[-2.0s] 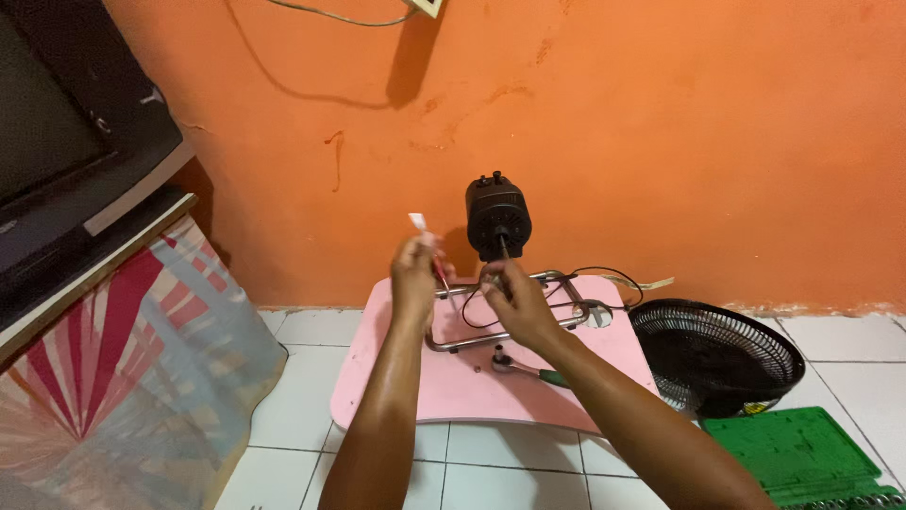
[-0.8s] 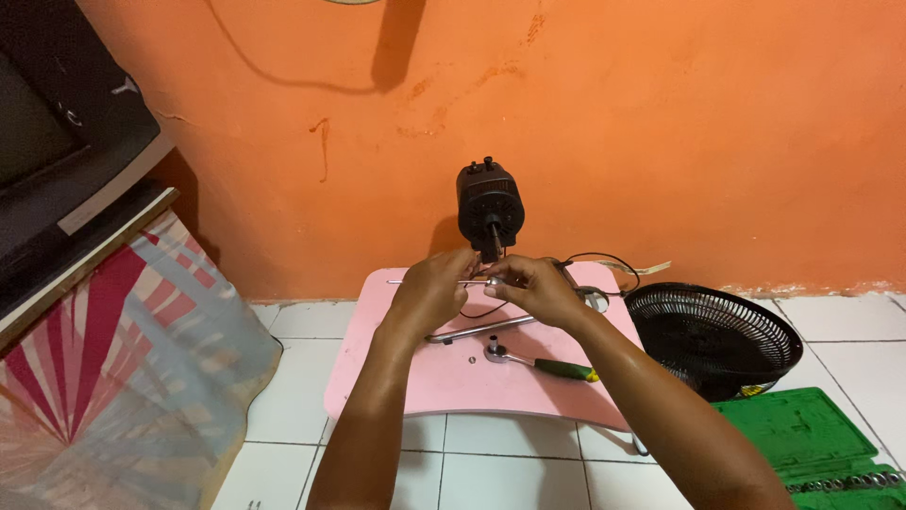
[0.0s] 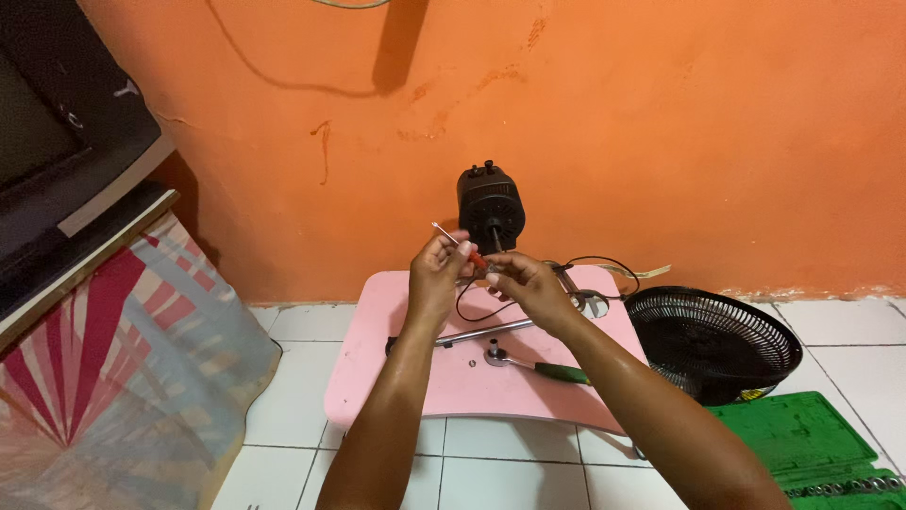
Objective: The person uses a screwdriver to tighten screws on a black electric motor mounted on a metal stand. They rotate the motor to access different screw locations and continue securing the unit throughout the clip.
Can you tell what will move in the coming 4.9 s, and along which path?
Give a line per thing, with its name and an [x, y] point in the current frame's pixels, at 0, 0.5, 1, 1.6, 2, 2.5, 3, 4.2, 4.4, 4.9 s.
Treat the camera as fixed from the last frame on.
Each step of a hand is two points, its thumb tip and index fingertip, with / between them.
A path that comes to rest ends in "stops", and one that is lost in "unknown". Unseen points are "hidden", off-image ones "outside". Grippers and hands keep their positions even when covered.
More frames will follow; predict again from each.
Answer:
red and clear screwdriver: [474, 258] [478, 259] [481, 265] [520, 244] [523, 254] [522, 255] [520, 255] [528, 245] [528, 240] [526, 236]
left hand: [466, 243]/[468, 234] [466, 243]/[470, 251] [472, 256]/[475, 262] [493, 257]/[489, 236] [495, 261]/[496, 241] [498, 261]/[496, 240] [493, 260]/[493, 242] [476, 240]/[454, 224] [481, 242]/[443, 214] [481, 250]/[468, 238]
right hand: [492, 277]/[487, 262] [489, 277]/[493, 260] [487, 282]/[491, 270] [521, 262]/[532, 251] [527, 268]/[530, 265] [527, 265]/[530, 264] [526, 266]/[528, 264] [534, 262]/[538, 255] [543, 242]/[533, 244] [534, 254]/[534, 245]

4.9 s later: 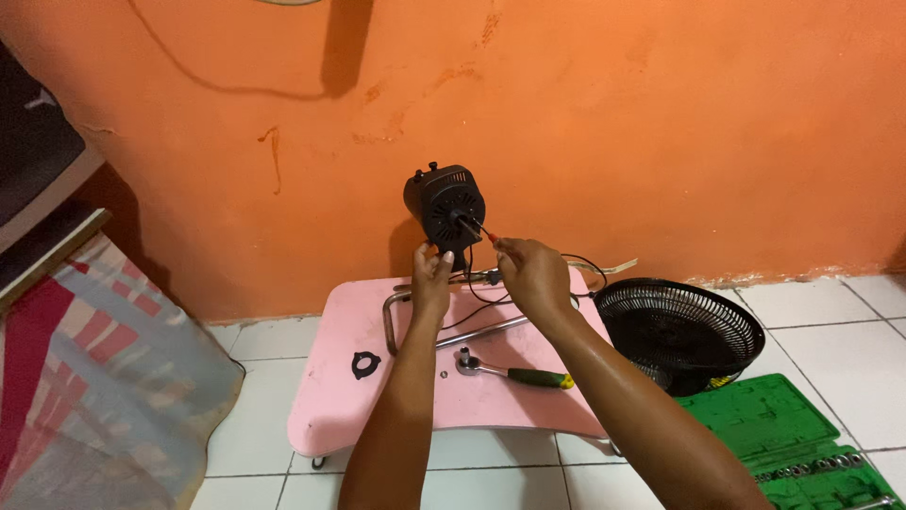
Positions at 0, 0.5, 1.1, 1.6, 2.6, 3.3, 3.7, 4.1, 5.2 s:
red and clear screwdriver: [493, 238] [514, 227] [502, 233] [482, 264] [479, 264] [478, 263] [478, 264] [479, 260] [481, 257]
black fan motor with metal stand: [446, 207] [450, 213] [439, 213] [423, 227] stops
left hand: [448, 253]/[434, 241] [433, 214]/[407, 210] [425, 218]/[402, 212] [405, 238]/[384, 229] [405, 247]/[390, 235] [411, 243]/[399, 225] stops
right hand: [502, 256]/[502, 247] [523, 242]/[527, 231] [512, 250]/[509, 240] [489, 273]/[495, 265] [492, 275]/[491, 266] [489, 269]/[483, 280] [483, 276]/[495, 277] [489, 273]/[505, 279] [490, 290]/[510, 258]

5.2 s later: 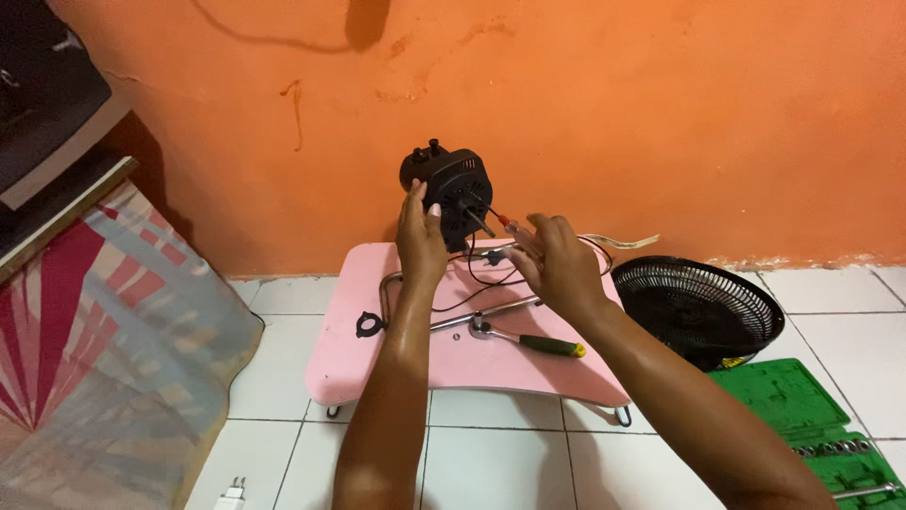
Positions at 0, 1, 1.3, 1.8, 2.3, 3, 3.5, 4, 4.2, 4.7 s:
left hand: [434, 205]/[423, 179] [437, 203]/[422, 172] [437, 202]/[419, 170] [471, 188]/[482, 191] [472, 202]/[476, 201] [469, 209]/[478, 204] [467, 205]/[479, 200] [473, 196]/[471, 197] stops
right hand: [512, 255]/[534, 224] [517, 245]/[526, 228] [519, 246]/[531, 224] [519, 248]/[529, 224] [517, 240]/[523, 224] [519, 234]/[533, 218] [523, 237]/[526, 219] [518, 240]/[533, 231] [519, 242]/[536, 220] [536, 236]/[538, 221]

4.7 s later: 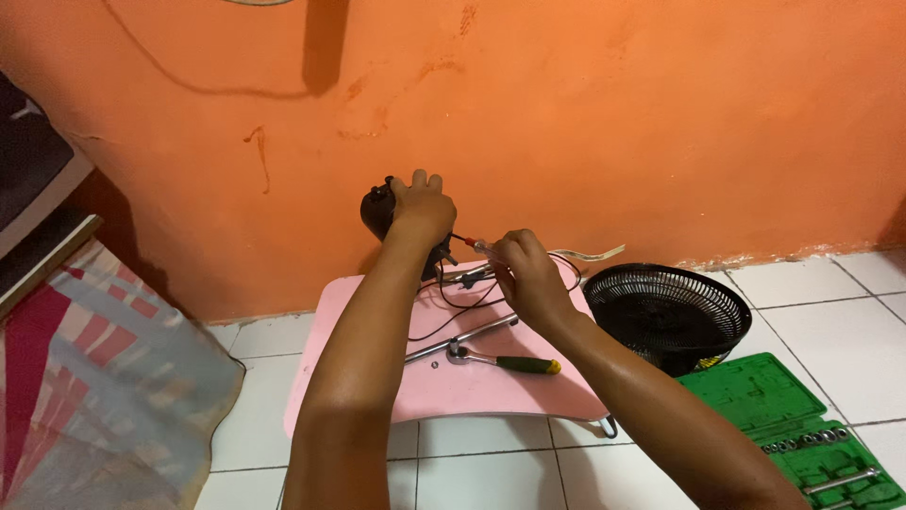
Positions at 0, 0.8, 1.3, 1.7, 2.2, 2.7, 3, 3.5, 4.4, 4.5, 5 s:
red and clear screwdriver: [471, 242] [484, 238] [497, 237] [511, 232] [504, 239] [496, 231] [448, 225] [372, 300] [442, 228] [449, 235] [449, 239]
left hand: [437, 223]/[437, 223] [436, 225]/[440, 225] [441, 219]/[442, 220] [439, 230]/[440, 231] [439, 225]/[436, 228] [418, 192]/[415, 185] [346, 288]/[345, 284] [350, 350]/[346, 344] [425, 239]/[376, 213] [439, 247]/[383, 215] [438, 241]/[381, 219]
right hand: [494, 262]/[493, 248] [509, 261]/[510, 247] [523, 258]/[529, 246] [536, 252]/[544, 240] [529, 256]/[537, 243] [523, 246]/[533, 236] [477, 248]/[487, 236] [395, 314]/[398, 294] [466, 235]/[479, 231] [470, 246]/[484, 240] [467, 256]/[478, 248]

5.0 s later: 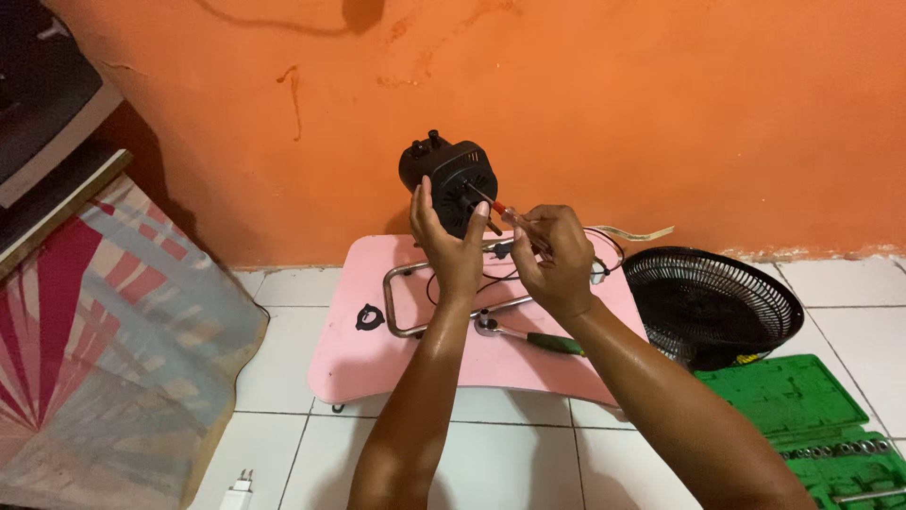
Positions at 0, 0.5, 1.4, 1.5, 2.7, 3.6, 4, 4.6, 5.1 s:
left hand: [484, 209]/[423, 180] [482, 206]/[425, 182] [441, 205]/[429, 190] stops

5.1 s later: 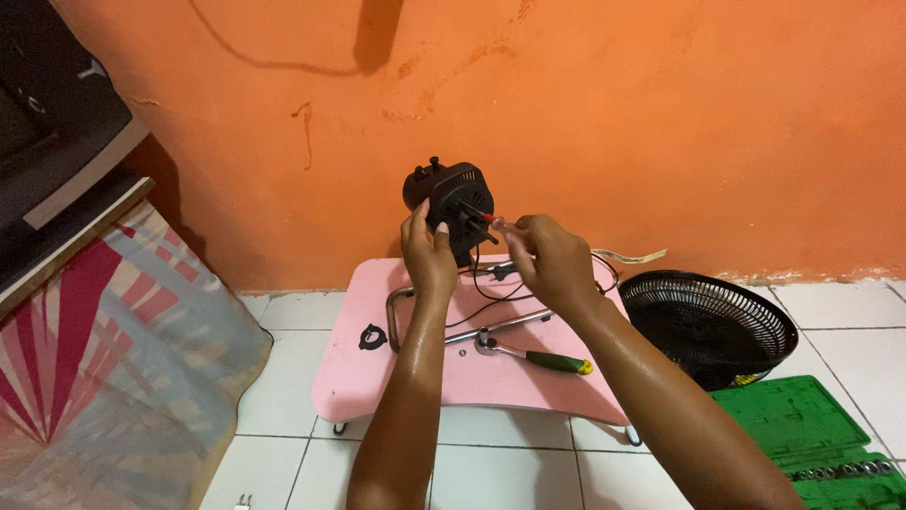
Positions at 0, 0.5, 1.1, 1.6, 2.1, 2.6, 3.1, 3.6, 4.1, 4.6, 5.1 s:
right hand: [507, 234]/[520, 228] [514, 233]/[525, 230] [503, 238]/[516, 225] [507, 226]/[512, 211] [508, 226]/[525, 214] [507, 229]/[525, 209] [512, 218]/[526, 218] [511, 225]/[523, 219] [513, 230]/[524, 228] stops

